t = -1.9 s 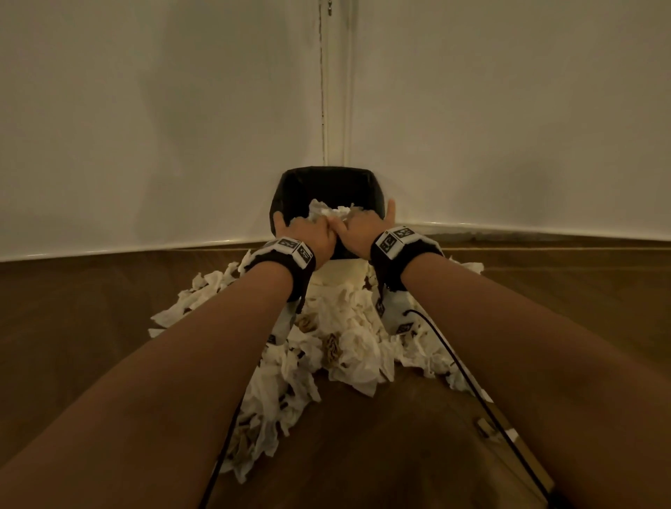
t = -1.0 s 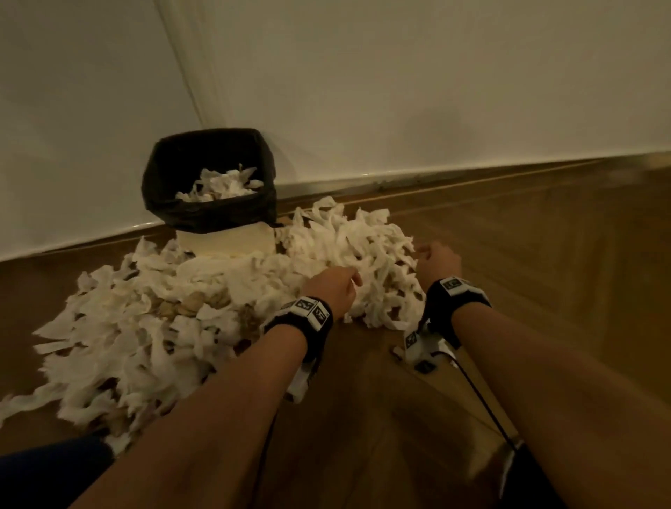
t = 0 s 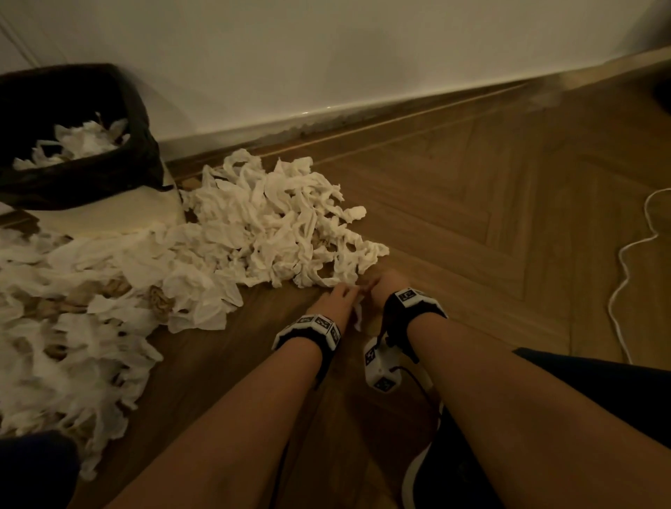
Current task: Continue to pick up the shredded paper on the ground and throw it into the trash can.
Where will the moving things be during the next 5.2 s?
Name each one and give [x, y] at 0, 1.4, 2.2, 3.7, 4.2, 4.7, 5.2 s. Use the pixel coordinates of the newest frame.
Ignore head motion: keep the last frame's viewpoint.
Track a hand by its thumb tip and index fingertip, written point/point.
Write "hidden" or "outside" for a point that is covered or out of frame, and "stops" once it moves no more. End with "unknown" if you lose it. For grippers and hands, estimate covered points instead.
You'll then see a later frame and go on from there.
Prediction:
white paper wad: hidden hidden hidden outside outside [44, 120] hidden
white paper wad: hidden hidden [353, 263] [98, 209] [111, 111] [95, 105] hidden
left hand: [344, 315]/[360, 289] [317, 301]/[311, 304] [257, 284]/[274, 282] outside outside [22, 115]/[22, 99] [42, 148]/[43, 135]
right hand: [372, 289]/[368, 296] [335, 295]/[347, 285] [346, 260]/[348, 265] [69, 155]/[42, 184] [78, 114]/[87, 90] [89, 109]/[75, 100] [50, 130]/[72, 130]

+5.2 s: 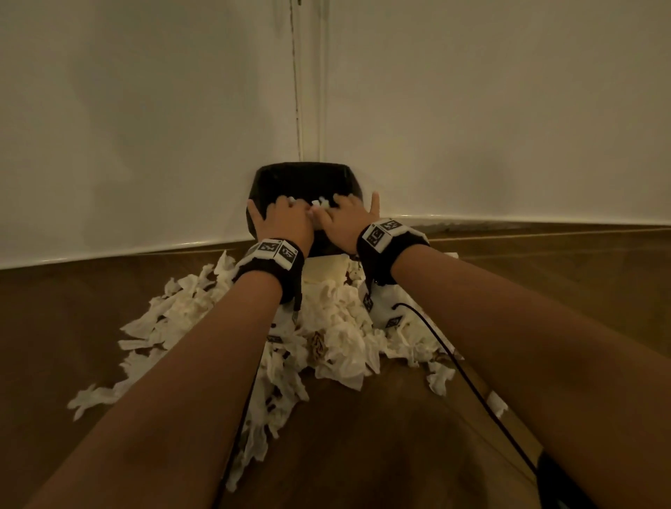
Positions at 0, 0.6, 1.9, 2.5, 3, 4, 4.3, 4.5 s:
white shredded paper clump: hidden hidden hidden [396, 311] [309, 208] hidden hidden hidden
white shredded paper clump: hidden hidden hidden [445, 292] [364, 189] hidden hidden hidden
left hand: [304, 217]/[302, 207] [401, 299]/[410, 293] [428, 373]/[437, 371] [383, 322]/[396, 294] [299, 203]/[307, 192] [237, 280]/[248, 271] [250, 331]/[257, 328] [266, 323]/[272, 320]
right hand: [316, 208]/[317, 206] [496, 306]/[485, 294] [467, 352]/[468, 368] [450, 288]/[438, 303] [369, 192]/[371, 183] [286, 269]/[287, 266] [338, 327]/[336, 327] [336, 346]/[332, 342]

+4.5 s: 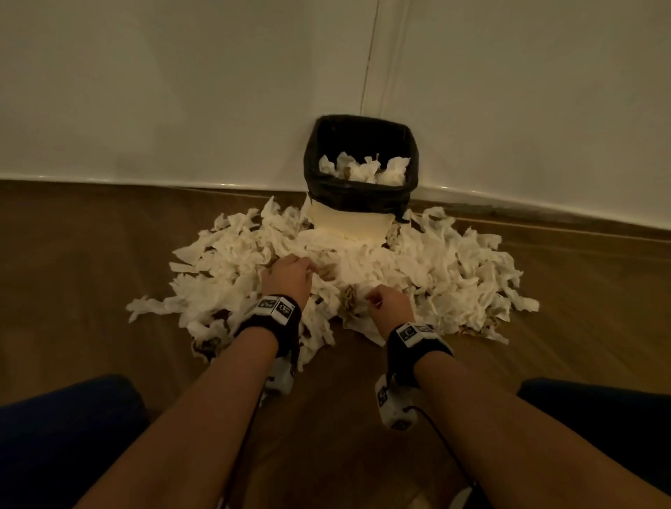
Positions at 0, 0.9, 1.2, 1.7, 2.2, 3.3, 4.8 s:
small brown paper scrap: [326, 272] [329, 269] [323, 243] [344, 148] [356, 150] hidden hidden
crumpled brown paper ball: [349, 299] [362, 287] [385, 262] [437, 131] [388, 155] hidden hidden
left hand: [308, 268]/[313, 266] [331, 270]/[326, 263] [320, 244]/[317, 241] [340, 157]/[338, 146] [348, 157]/[350, 141] [348, 316]/[337, 297] [306, 272]/[300, 270]
right hand: [370, 301]/[366, 298] [363, 290]/[357, 283] [371, 264]/[369, 253] [441, 129]/[435, 113] [395, 154]/[386, 137] [411, 289]/[403, 282] [394, 310]/[394, 307]

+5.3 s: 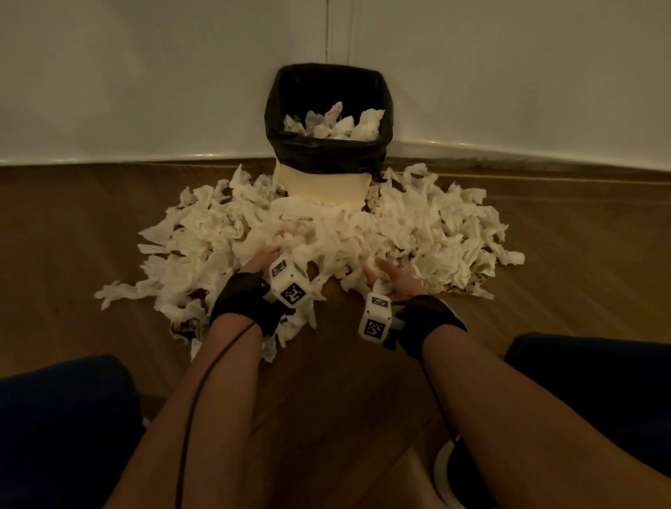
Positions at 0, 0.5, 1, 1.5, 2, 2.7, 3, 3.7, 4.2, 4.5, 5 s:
white shredded paper bunch: hidden [287, 256] [292, 252] [286, 252] [290, 213] [303, 90] [312, 83] hidden hidden hidden hidden
white shredded paper bunch: hidden [374, 268] [358, 268] [373, 269] [359, 221] [370, 101] [365, 96] hidden hidden hidden hidden

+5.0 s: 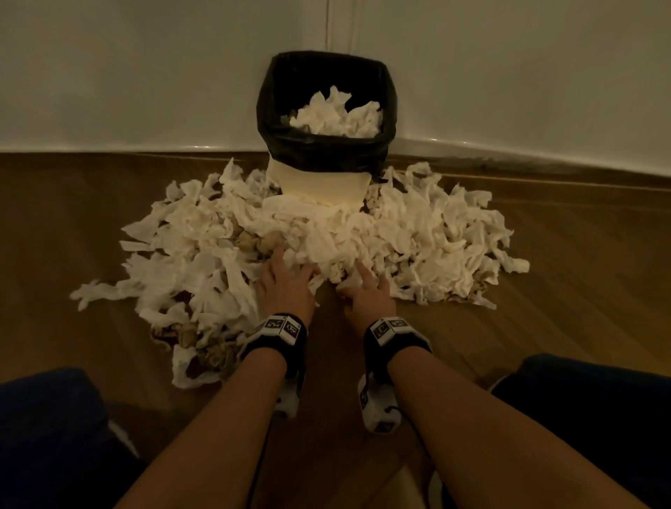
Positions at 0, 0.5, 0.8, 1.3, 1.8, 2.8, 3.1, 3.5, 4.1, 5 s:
white torn paper strips: hidden [312, 295] [312, 315] [304, 282] [340, 117] outside outside outside outside [336, 74]
small white paper ball: hidden [349, 301] [353, 301] [386, 269] [450, 135] outside outside outside outside [373, 88]
left hand: [306, 289]/[314, 270] [317, 297]/[303, 269] [307, 295]/[309, 285] [302, 248]/[322, 230] [304, 122]/[331, 130] outside outside outside outside [325, 32]/[329, 28]
right hand: [347, 304]/[334, 291] [350, 294]/[352, 283] [361, 301]/[358, 298] [391, 264]/[382, 255] [451, 141]/[472, 134] outside outside outside outside [381, 75]/[381, 62]

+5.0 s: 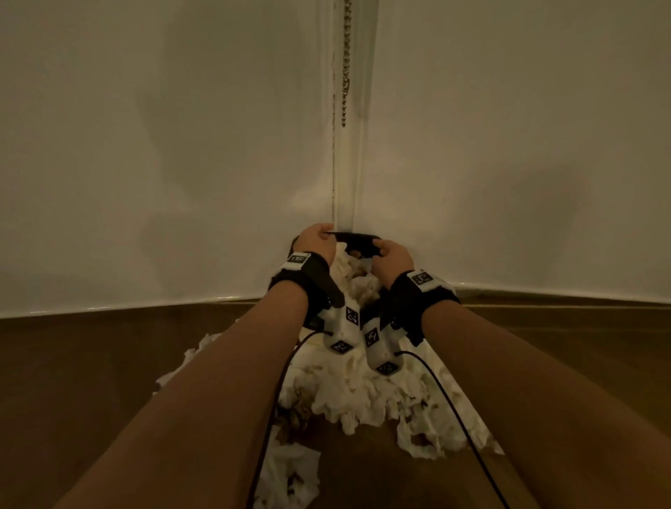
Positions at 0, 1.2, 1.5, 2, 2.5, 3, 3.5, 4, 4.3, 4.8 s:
left hand: [329, 234]/[333, 226] [194, 463]/[214, 446] outside/[202, 491] outside outside outside [192, 508]/[204, 506] outside/[216, 504] outside/[231, 504] [227, 464]/[223, 491]
right hand: [375, 258]/[374, 244] [334, 411]/[329, 409] [323, 443]/[321, 443] [312, 479]/[313, 477] [311, 490]/[310, 492] [311, 494]/[309, 496] [310, 494]/[306, 501] outside/[243, 496] outside [284, 439]/[293, 434]

